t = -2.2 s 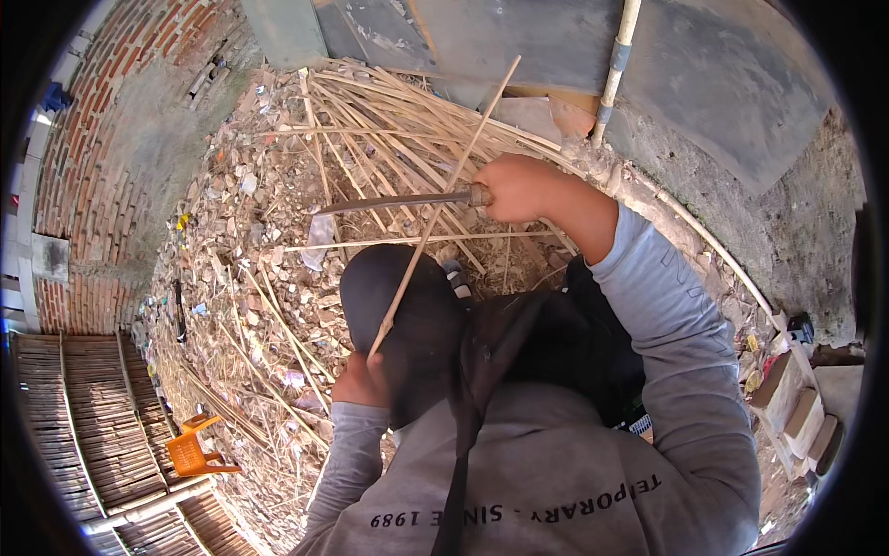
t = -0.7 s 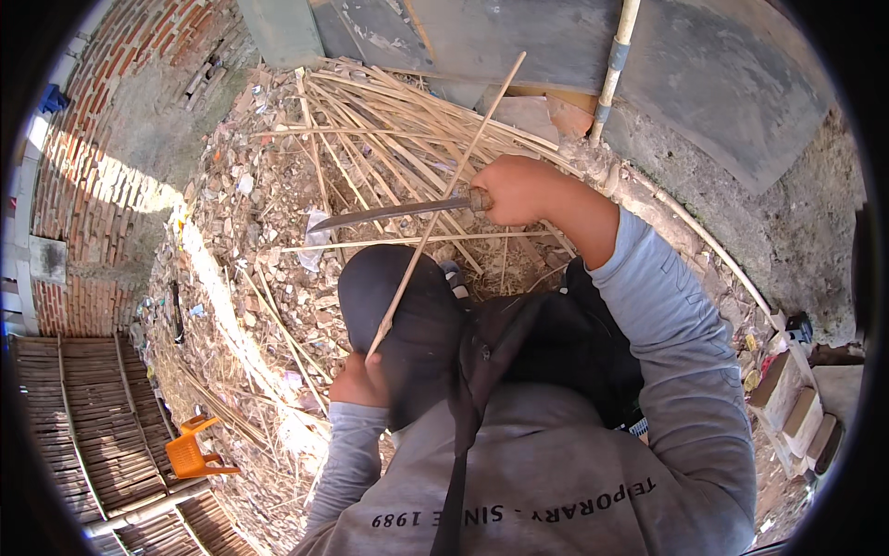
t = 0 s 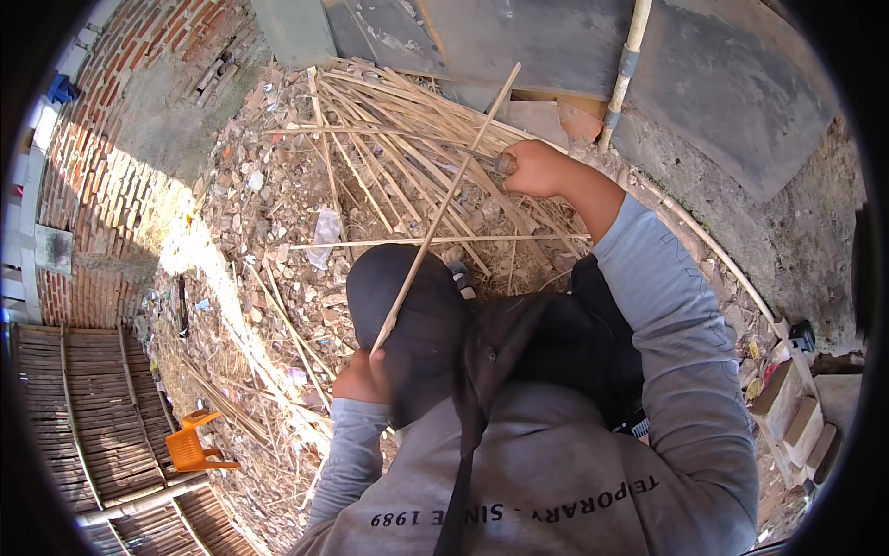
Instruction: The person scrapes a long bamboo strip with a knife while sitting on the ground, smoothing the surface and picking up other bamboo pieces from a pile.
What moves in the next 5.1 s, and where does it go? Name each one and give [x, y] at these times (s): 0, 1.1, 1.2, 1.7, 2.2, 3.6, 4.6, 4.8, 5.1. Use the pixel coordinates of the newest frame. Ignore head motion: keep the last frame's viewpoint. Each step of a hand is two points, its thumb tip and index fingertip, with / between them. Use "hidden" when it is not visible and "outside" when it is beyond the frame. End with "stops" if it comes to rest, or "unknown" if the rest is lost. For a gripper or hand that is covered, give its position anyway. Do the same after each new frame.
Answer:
long knife with wooden handle: [438, 143] [418, 205] [418, 202] [449, 156] [431, 170] [410, 227] [431, 154] [426, 169] [437, 141]
right hand: [508, 182]/[505, 170] [510, 210]/[499, 196] [511, 212]/[501, 200] [522, 193]/[516, 183] [514, 198]/[508, 186] [500, 223]/[489, 216] [507, 187]/[503, 174] [507, 194]/[501, 182] [506, 184]/[501, 172]

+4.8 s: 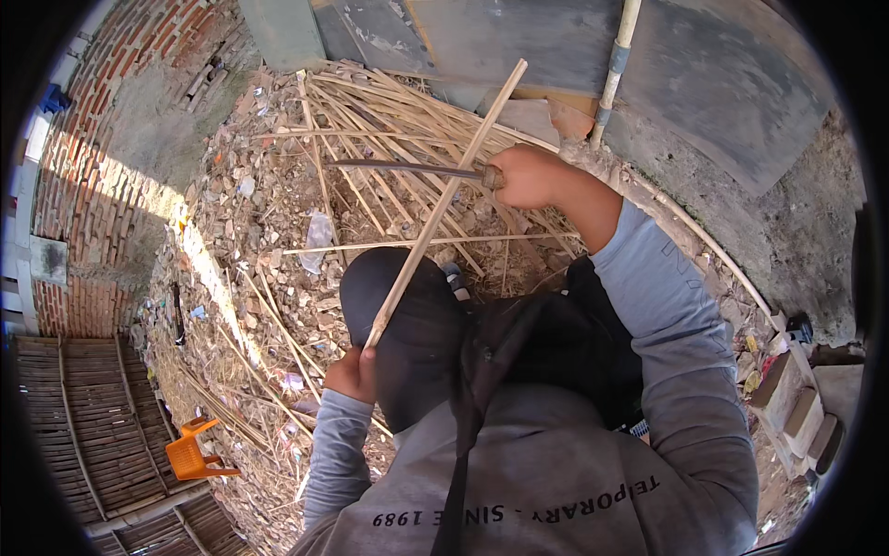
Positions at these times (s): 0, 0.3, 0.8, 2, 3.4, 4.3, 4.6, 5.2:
long knife with wooden handle: [421, 168] [432, 140] [424, 150] [404, 195] [416, 158] [410, 176] stops
long bamboo strip: [431, 227] [430, 223] [429, 219] [419, 218] [422, 210] stops
right hand: [503, 194]/[497, 181] [502, 183]/[497, 171] [503, 185]/[494, 175] [488, 206]/[483, 193] [498, 186]/[488, 174] stops

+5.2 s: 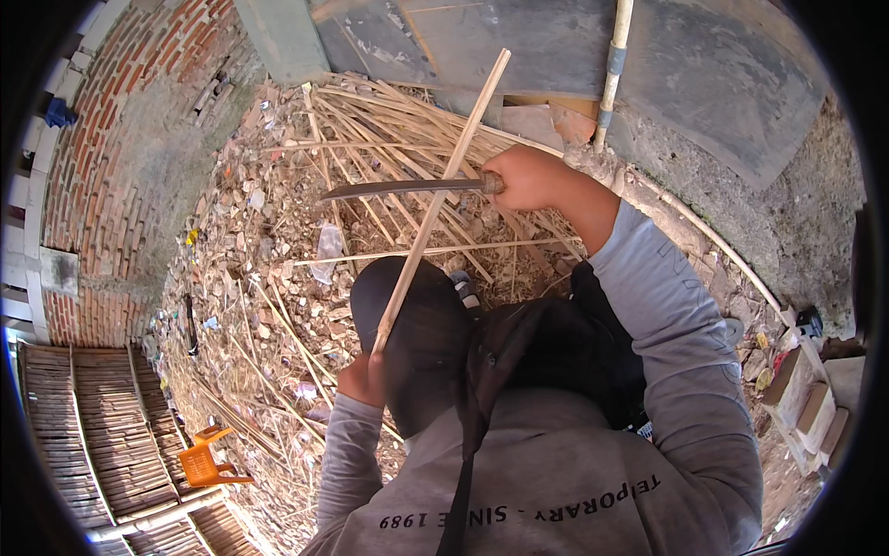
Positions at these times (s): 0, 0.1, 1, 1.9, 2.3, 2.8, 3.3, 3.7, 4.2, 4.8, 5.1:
long knife with wooden handle: [415, 185] [416, 180] [408, 205] [439, 172] [446, 167] [456, 142] [464, 127] [428, 152] [443, 163] [418, 222] [423, 187]
long bamboo strip: [429, 220] [429, 219] [427, 221] [431, 231] [429, 233] [431, 235] [431, 230] [437, 221] [434, 235] [436, 243] [433, 232]
left hand: [376, 352]/[376, 365] [377, 352]/[376, 365] [378, 352]/[376, 364] [376, 368]/[370, 380] [376, 365]/[368, 376] [373, 363]/[366, 373] [362, 368]/[368, 381] [384, 348]/[364, 334] [373, 353]/[369, 367] stops
right hand: [497, 198]/[491, 183] [497, 198]/[492, 182] [495, 204]/[491, 189] [519, 202]/[505, 189] [519, 202]/[513, 190] [523, 179]/[519, 168] [526, 177]/[524, 155] [503, 189]/[501, 167] [506, 204]/[505, 183] [499, 220]/[491, 199] [506, 205]/[497, 190]

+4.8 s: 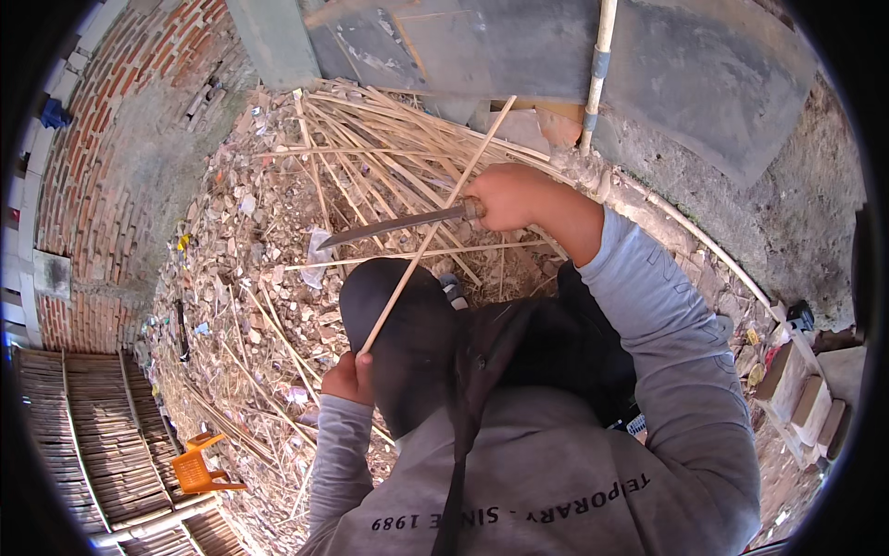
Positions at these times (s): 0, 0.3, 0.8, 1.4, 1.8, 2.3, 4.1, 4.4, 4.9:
long knife with wooden handle: [407, 222] [413, 188] [399, 215] [413, 184] [413, 183] [400, 224] [436, 149] [433, 162] [470, 118]
long bamboo strip: [425, 243] [422, 233] [423, 233] [422, 236] [424, 237] [419, 234] [425, 235] [424, 232] [428, 223]
right hand: [487, 220]/[479, 200] [494, 206]/[485, 191] [487, 217]/[481, 205] [494, 204]/[488, 192] [493, 204]/[487, 191] [488, 213]/[482, 199] [504, 181]/[498, 166] [506, 186]/[499, 169] [524, 160]/[519, 143]

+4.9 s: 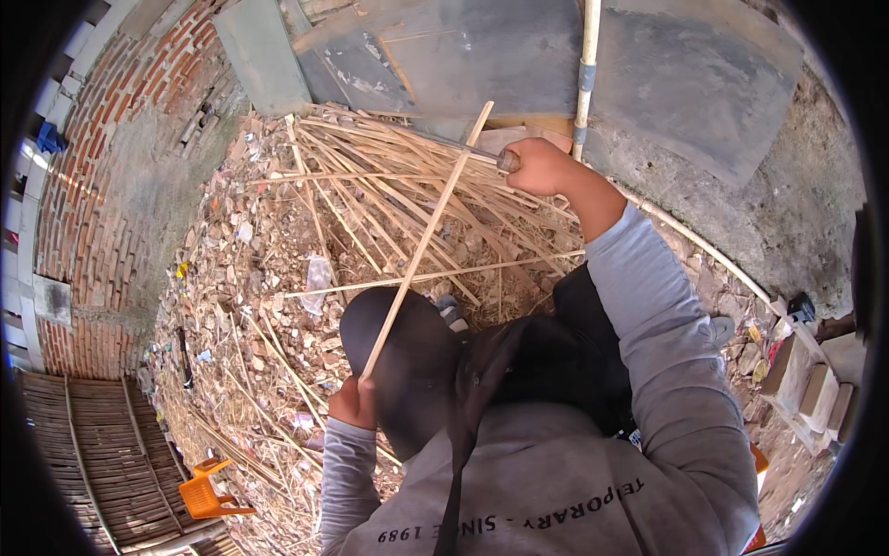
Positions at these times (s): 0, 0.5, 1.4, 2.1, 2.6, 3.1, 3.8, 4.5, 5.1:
long knife with wooden handle: [456, 145] [403, 209] [396, 268] [401, 203] [398, 208] [388, 250] [405, 189] [401, 215] [400, 208]
long bamboo strip: [421, 252] [414, 245] [412, 252] [411, 260] [412, 258] [408, 261] [404, 253] [411, 255] [405, 263]
right hand: [511, 183]/[506, 166] [477, 215]/[479, 194] [474, 252]/[470, 235] [479, 225]/[471, 215] [474, 233]/[470, 217] [473, 246]/[465, 228] [483, 221]/[476, 212] [484, 223]/[477, 213] [477, 234]/[471, 223]

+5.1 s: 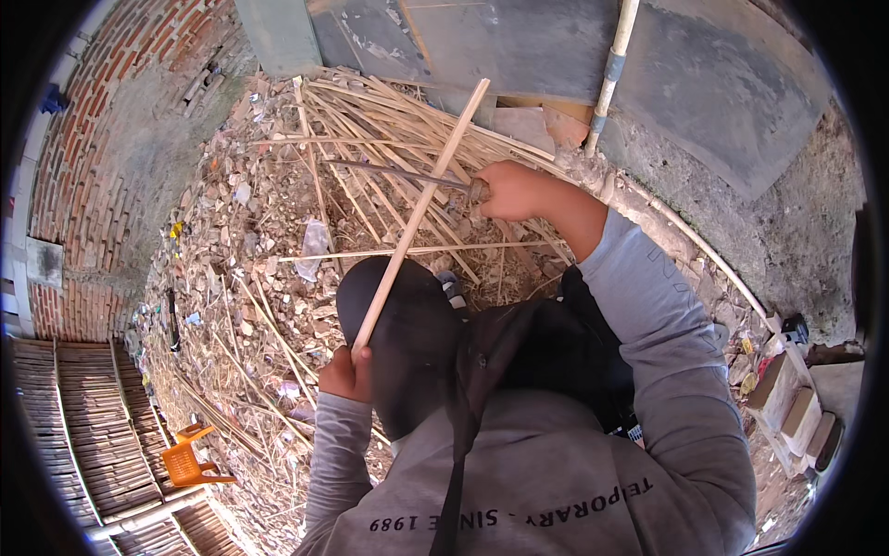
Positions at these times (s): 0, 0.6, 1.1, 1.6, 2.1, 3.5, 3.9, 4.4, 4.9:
long knife with wooden handle: [410, 175] [391, 233] [394, 224] [401, 188] [408, 164] [410, 159] [400, 182] [391, 206] [416, 163]
right hand: [488, 210]/[482, 198] [476, 228]/[477, 217] [482, 220]/[472, 205] [476, 220]/[475, 205] [471, 211]/[474, 193] [475, 202]/[475, 188] [474, 218]/[473, 199] [470, 223]/[470, 209] [480, 210]/[479, 193]

